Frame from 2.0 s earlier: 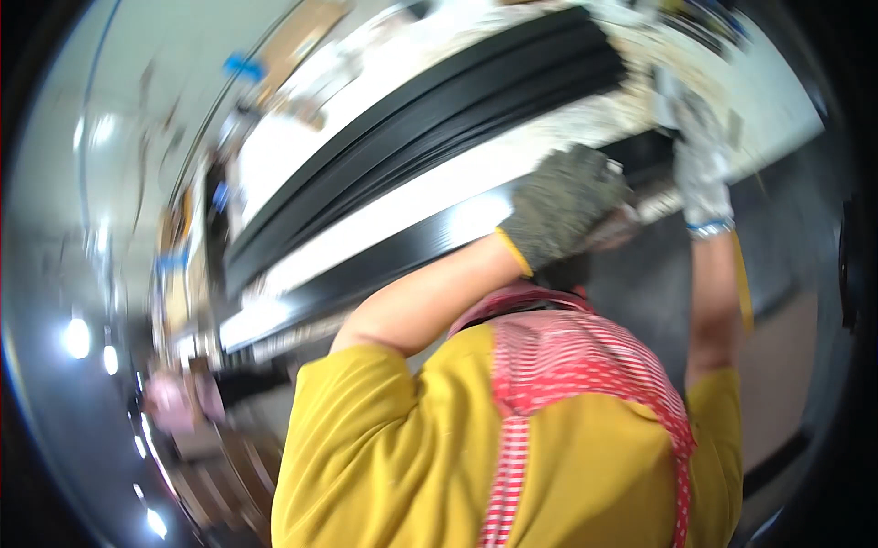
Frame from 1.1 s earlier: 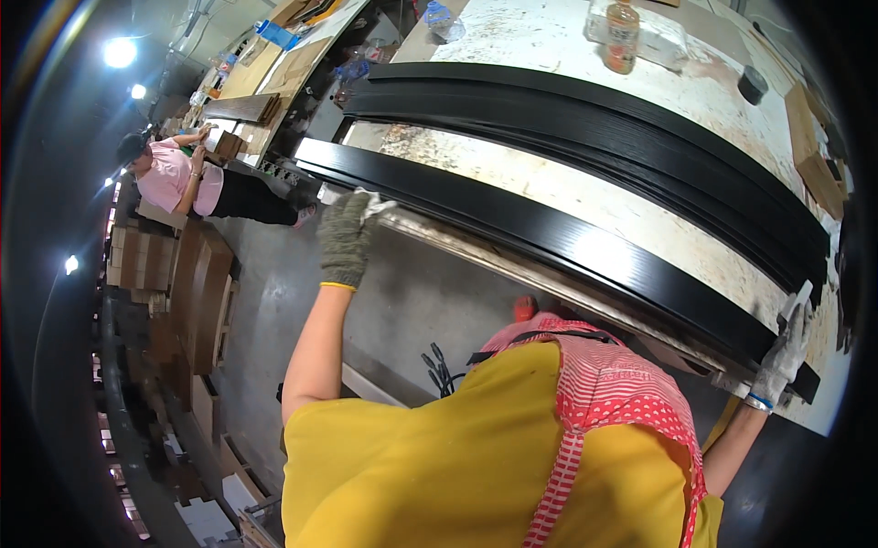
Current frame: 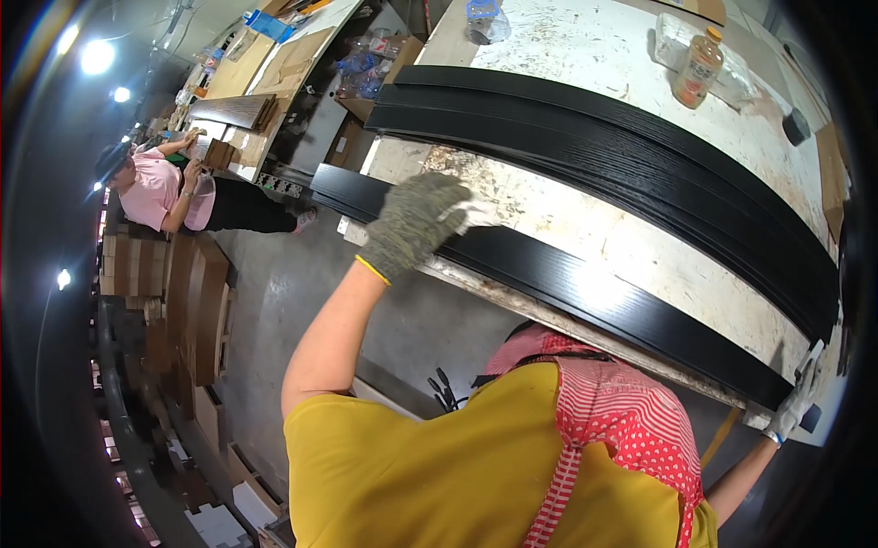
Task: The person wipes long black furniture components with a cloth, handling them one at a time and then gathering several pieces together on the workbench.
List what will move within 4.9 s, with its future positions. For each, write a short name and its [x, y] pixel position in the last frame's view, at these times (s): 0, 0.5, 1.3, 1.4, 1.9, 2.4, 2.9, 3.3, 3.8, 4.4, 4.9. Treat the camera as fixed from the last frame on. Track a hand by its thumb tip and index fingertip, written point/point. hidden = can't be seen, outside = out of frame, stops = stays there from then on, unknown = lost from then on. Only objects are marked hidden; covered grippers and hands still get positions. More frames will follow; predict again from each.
white wiping cloth: [469, 215] [327, 149] [596, 245] [668, 292] [800, 402] [830, 361] [767, 363] [650, 354] [659, 357] [670, 361] [646, 367]
small sanding block: [811, 359] [812, 354] [811, 369] [813, 378] [805, 441] [752, 493] [805, 441] [825, 391] hidden hidden [825, 343]
long black plank: [562, 277] [562, 277] [562, 277] [562, 277] [562, 277] [562, 277] [691, 270] [747, 335] [770, 356] [744, 369] [733, 358]
left hand: [457, 214]/[462, 192] [298, 161]/[299, 150] [577, 248]/[582, 226] [654, 295]/[665, 275] [795, 402]/[803, 398] unknown
right hand: [806, 378]/[814, 361] [811, 367]/[814, 352] [813, 384]/[817, 368] [817, 396]/[820, 379] unknown

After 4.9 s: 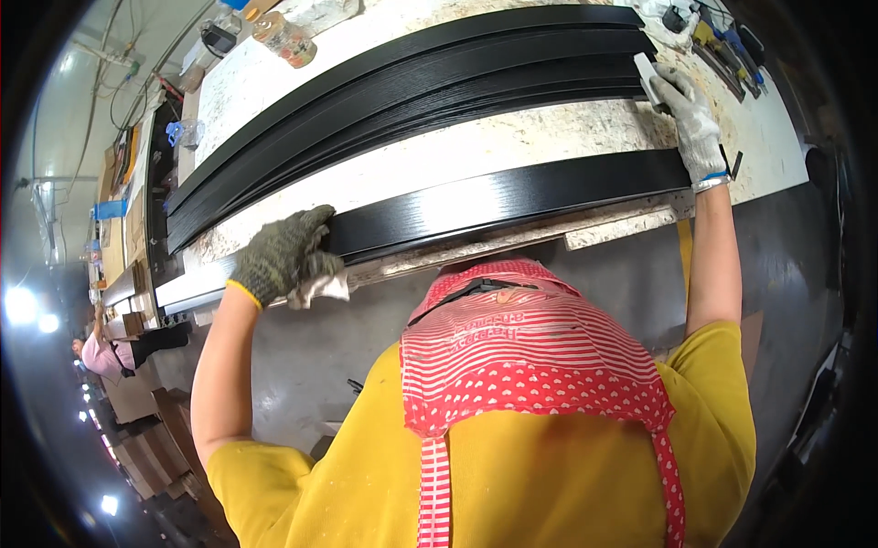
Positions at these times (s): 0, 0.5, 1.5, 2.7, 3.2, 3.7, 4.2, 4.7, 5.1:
white wiping cloth: [325, 286] [324, 275] [331, 263] [328, 274] hidden hidden hidden [354, 274] [345, 272]
small sanding block: [650, 79] [710, 89] [734, 146] [718, 184] [691, 195] [723, 200] [684, 233] [717, 200] [744, 190]
long black plank: [446, 208] [457, 205] [443, 166] stops
left hand: [331, 265]/[328, 213] [326, 272]/[313, 223] [335, 262]/[326, 208] [332, 262]/[324, 208] unknown
right hand: [656, 82]/[654, 73] [701, 102]/[710, 84] [737, 161]/[737, 139] [708, 203]/[717, 187] [692, 215]/[706, 196] [715, 215]/[725, 198] [672, 262]/[684, 236] [709, 217]/[728, 200] [733, 202]/[747, 190]

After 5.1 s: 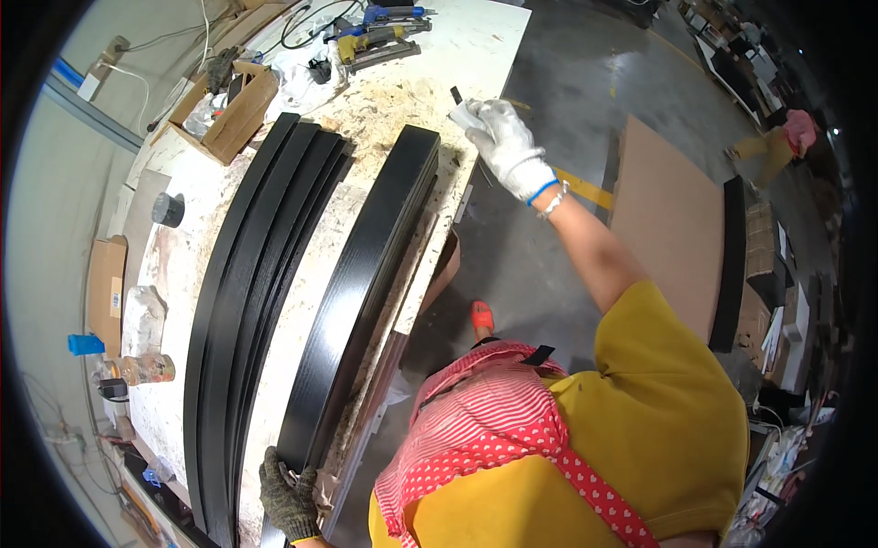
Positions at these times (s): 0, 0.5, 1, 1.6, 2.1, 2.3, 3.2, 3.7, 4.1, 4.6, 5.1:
white wiping cloth: [318, 484] [322, 484] [326, 478] [310, 522] stops
small sanding block: [465, 118] [381, 280] [362, 306] [381, 246] [431, 176] [423, 179] [370, 277] [350, 363] [364, 290] [435, 155] [348, 318]
left hand: [310, 476]/[269, 450] [311, 470]/[269, 450] [309, 467]/[269, 447] [295, 516]/[260, 502] stops
right hand: [470, 137]/[468, 114] [400, 276]/[387, 256] [378, 303]/[373, 307] [395, 253]/[398, 258] [434, 189]/[438, 162] [425, 202]/[424, 183] [385, 298]/[383, 294] [372, 362]/[349, 353] [386, 294]/[378, 279] [444, 165]/[442, 146] [362, 343]/[348, 335]

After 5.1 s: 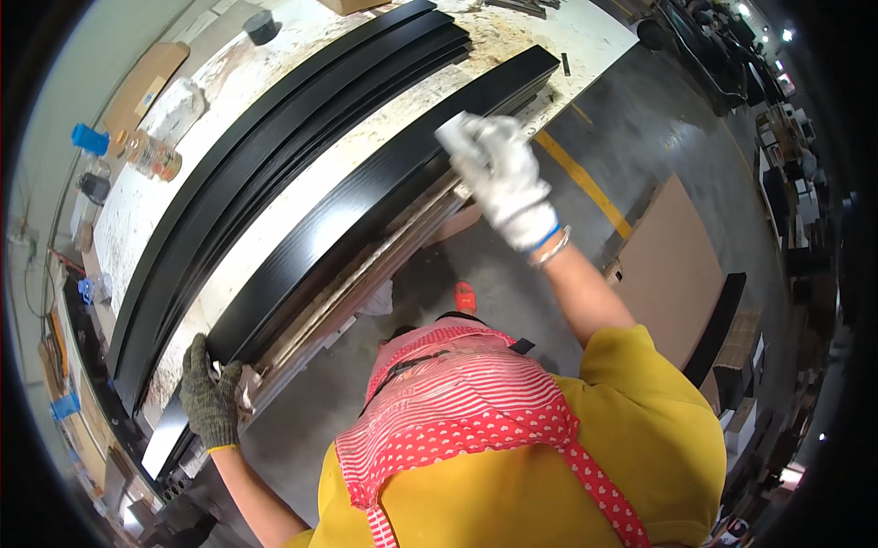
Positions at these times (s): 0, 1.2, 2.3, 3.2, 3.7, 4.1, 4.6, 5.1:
white wiping cloth: [247, 388] [210, 430] [188, 454] [180, 470] [173, 479] stops
small sanding block: [454, 134] [316, 265] [288, 298] [213, 367] [211, 382] [179, 423] [174, 429] [174, 434]
left hand: [232, 368]/[199, 336] [196, 414]/[168, 387] [180, 440]/[154, 413] [167, 451]/[143, 428] [165, 462]/[144, 438] stops
right hand: [449, 167]/[446, 148] [344, 271]/[320, 259] [296, 319]/[272, 302] [225, 374]/[214, 366] [214, 387]/[216, 384] [191, 433]/[176, 427] [187, 437]/[171, 431] [188, 443]/[171, 437]

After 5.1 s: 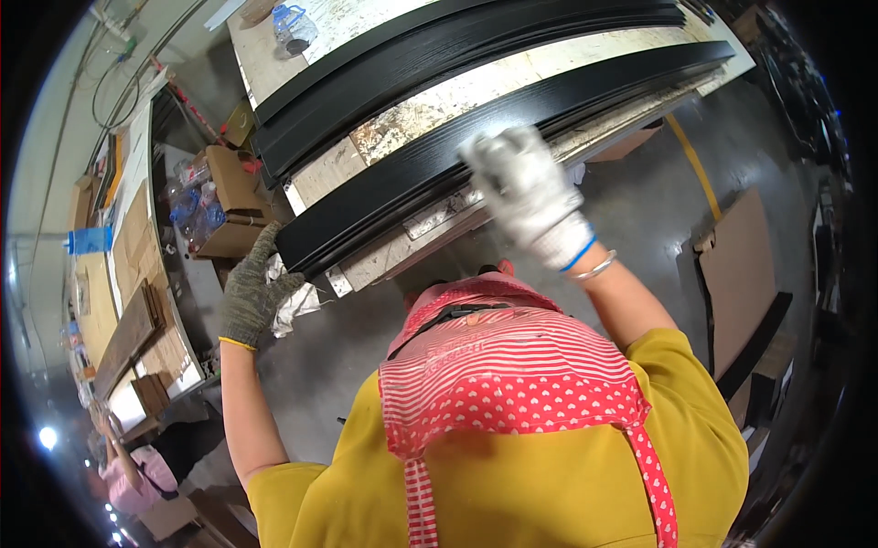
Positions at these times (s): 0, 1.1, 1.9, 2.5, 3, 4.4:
white wiping cloth: [292, 304] [301, 291] [300, 291] [367, 330] [384, 325] [416, 223]
small sanding block: [475, 151] [303, 258] [340, 242] [283, 232] [265, 217] [489, 89]
long black plank: [514, 110] [514, 110] [514, 110] [514, 110] [549, 108] [555, 95]
left hand: [299, 281]/[274, 226] [302, 267]/[295, 212] [299, 265]/[294, 213] [379, 302]/[365, 249] [390, 299]/[379, 257] [418, 184]/[402, 165]
right hand: [489, 173]/[472, 150] [310, 283]/[295, 267] [370, 258]/[354, 230] [303, 230]/[287, 225] [281, 230]/[275, 229] [513, 98]/[505, 94]

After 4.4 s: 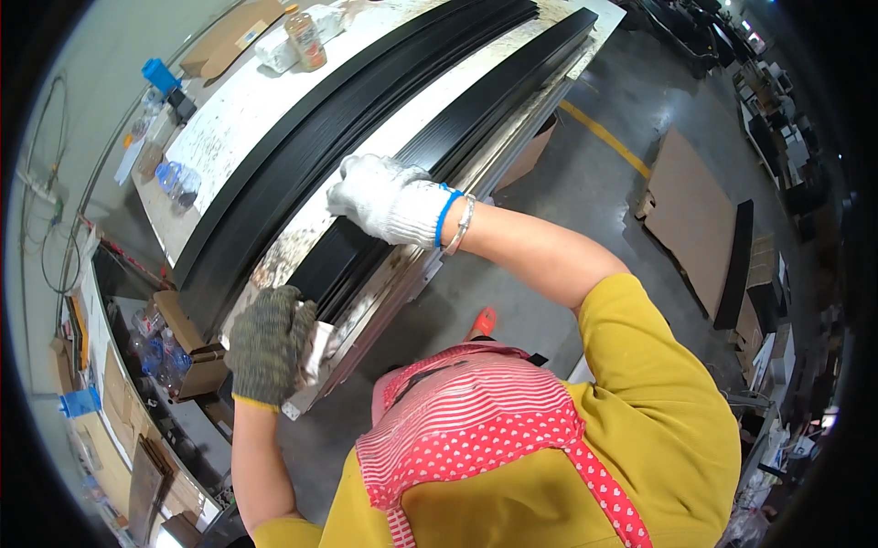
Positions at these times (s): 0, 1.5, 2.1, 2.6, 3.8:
white wiping cloth: [317, 351] [409, 207] [492, 112] [507, 107] [517, 101]
small sanding block: [338, 200] [549, 23] [544, 28] [563, 17] [563, 57]
long black plank: [432, 148] [546, 38] [560, 27] [563, 28] [362, 241]
left hand: [305, 318]/[288, 304] [399, 181]/[385, 177] [484, 95]/[475, 88] [501, 89]/[492, 89] [504, 81]/[494, 82]
right hand: [360, 200]/[355, 197] [549, 32]/[544, 32] [556, 30]/[550, 31] [562, 20]/[561, 22] [574, 61]/[568, 57]

